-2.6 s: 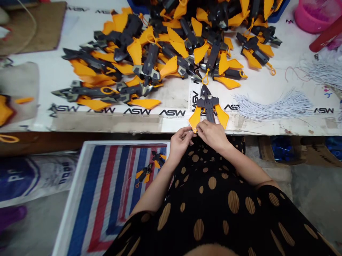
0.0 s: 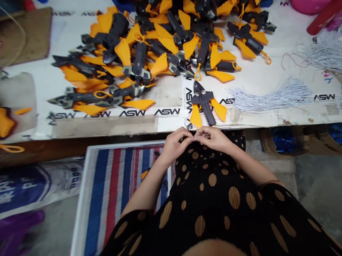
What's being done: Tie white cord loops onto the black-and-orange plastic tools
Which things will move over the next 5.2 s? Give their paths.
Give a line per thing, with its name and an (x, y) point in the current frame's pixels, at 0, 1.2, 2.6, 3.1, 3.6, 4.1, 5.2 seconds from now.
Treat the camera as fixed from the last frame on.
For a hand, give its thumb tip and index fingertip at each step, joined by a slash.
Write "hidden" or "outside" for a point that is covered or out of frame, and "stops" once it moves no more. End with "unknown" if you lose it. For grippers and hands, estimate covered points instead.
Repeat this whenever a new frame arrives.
white cord: (194, 137) (195, 134) (219, 128) (206, 137) (202, 142) (204, 141) (206, 141)
left hand: (196, 136)/(192, 140) (192, 135)/(192, 137) (216, 130)/(217, 124) (219, 127)/(220, 119) (208, 122)/(211, 122) (212, 122)/(209, 124) (217, 121)/(214, 124)
right hand: (196, 138)/(196, 138) (196, 136)/(196, 137) (225, 129)/(222, 128) (203, 144)/(198, 143) (206, 150)/(201, 145) (217, 141)/(213, 137) (223, 129)/(219, 125)

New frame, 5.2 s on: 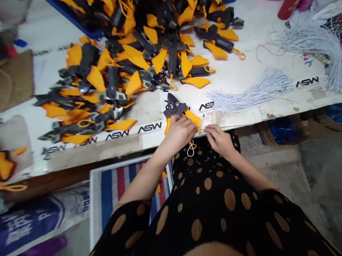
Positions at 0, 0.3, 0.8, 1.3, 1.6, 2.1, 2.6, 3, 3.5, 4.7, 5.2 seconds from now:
black toy plane with orange wings: (177, 112) (177, 111) (175, 113) (176, 114) (176, 114) (176, 114) (176, 114) (176, 114) (176, 114) (177, 113) (131, 175)
white cord: (191, 149) (200, 147) (209, 132) (196, 136) (198, 134) (197, 137) (196, 139) (194, 143) (190, 141) (207, 140) (165, 177)
left hand: (197, 128)/(197, 130) (198, 124)/(201, 117) (198, 127)/(202, 116) (193, 136)/(200, 137) (196, 140)/(199, 138) (196, 140)/(196, 145) (193, 141)/(194, 141) (191, 143)/(193, 145) (188, 144)/(190, 144) (190, 126)/(182, 114) (142, 181)/(128, 180)
right hand: (206, 134)/(203, 130) (203, 128)/(202, 129) (222, 120)/(224, 120) (201, 137)/(199, 137) (197, 139)/(199, 138) (198, 141)/(196, 143) (195, 142)/(198, 143) (195, 145)/(197, 146) (191, 145)/(193, 144) (220, 118)/(219, 115) (215, 111)/(217, 110)

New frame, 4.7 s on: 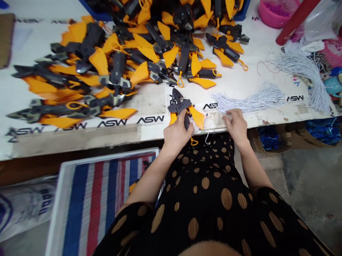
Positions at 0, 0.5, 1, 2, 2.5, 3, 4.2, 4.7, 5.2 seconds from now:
black toy plane with orange wings: (181, 109) (120, 170) (148, 173) stops
black toy plane with orange wings: (100, 103) (100, 103) (100, 103) (112, 115) (187, 121) (169, 123) (187, 111) (192, 110) (191, 110)
white cord: (207, 139) (156, 175) hidden hidden hidden hidden hidden hidden hidden
white cord: hidden hidden hidden hidden (213, 109) (212, 129) (195, 137) stops
left hand: (192, 123)/(186, 111) (131, 177)/(115, 175) (102, 132)/(86, 121) (88, 120)/(76, 117) (184, 103)/(184, 98) (178, 102)/(177, 97) (194, 140)/(193, 140) (195, 142)/(195, 142) (195, 139)/(194, 141)
right hand: (222, 119)/(221, 116) (217, 112)/(218, 111) (217, 111)/(217, 111) (210, 110)/(211, 108) (212, 110)/(211, 110) (218, 128)/(216, 127) (200, 138)/(198, 138) (197, 138)/(195, 139) (197, 137)/(195, 136)

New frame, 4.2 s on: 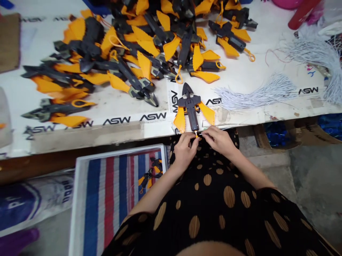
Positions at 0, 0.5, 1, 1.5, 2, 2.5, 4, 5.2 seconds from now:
white cord: (198, 134) (198, 135) (197, 134) (195, 132) (184, 138) (185, 131) (182, 133) (188, 134)
left hand: (198, 138)/(197, 137) (199, 140)/(198, 139) (198, 136)/(197, 138) (197, 132)/(198, 137) (175, 139)/(180, 143) (184, 132)/(184, 129) (179, 135)/(181, 134) (187, 136)/(187, 136)
right hand: (203, 136)/(201, 136) (200, 135)/(198, 136) (201, 134)/(199, 133) (198, 136)/(194, 131) (190, 140)/(184, 135) (191, 126)/(193, 127) (182, 136)/(183, 134) (187, 138)/(189, 138)

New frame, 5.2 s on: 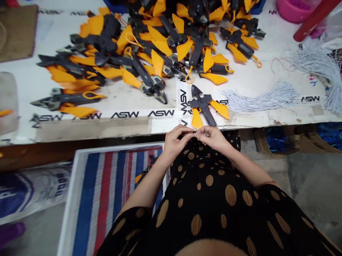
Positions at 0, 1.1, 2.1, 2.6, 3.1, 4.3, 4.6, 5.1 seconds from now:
black toy plane with orange wings: (203, 105) (203, 105) (203, 105) (194, 106) stops
white cord: (195, 132) (194, 135) (197, 138) (217, 128) (199, 144) (215, 138) (216, 136) (217, 124)
left hand: (194, 134)/(194, 134) (193, 135)/(191, 136) (199, 130)/(198, 123) (208, 131)/(209, 127) (216, 120)/(214, 122) (220, 121)/(221, 112) (217, 116)/(220, 109) (216, 127)/(218, 124)
right hand: (194, 136)/(196, 136) (195, 136)/(197, 138) (226, 128)/(221, 124) (231, 131)/(227, 130) (201, 147)/(197, 145) (221, 121)/(218, 119) (238, 115)/(237, 119) (219, 126)/(218, 126)

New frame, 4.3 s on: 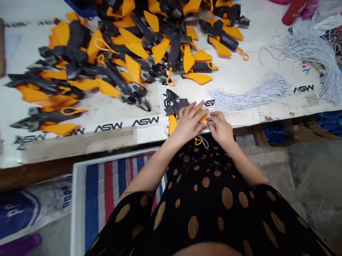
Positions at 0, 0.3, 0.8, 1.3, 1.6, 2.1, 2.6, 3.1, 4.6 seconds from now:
white cord: (204, 142) (205, 139) (203, 127) (197, 130) (197, 132) (195, 136) (197, 136) (193, 142) (200, 143)
left hand: (207, 123)/(208, 113) (204, 118)/(206, 110) (202, 131)/(204, 127) (194, 135)/(197, 135) (192, 139)/(196, 137) (194, 138)/(193, 144) (195, 141)/(193, 142) (190, 143)/(191, 145) (192, 131)/(190, 125)
right hand: (209, 123)/(206, 120) (224, 116)/(225, 119) (204, 130)/(205, 130) (195, 136)/(197, 135) (196, 137)/(197, 138) (196, 139)/(195, 142) (194, 144)/(196, 143) (193, 143)/(194, 144) (207, 131)/(206, 127)

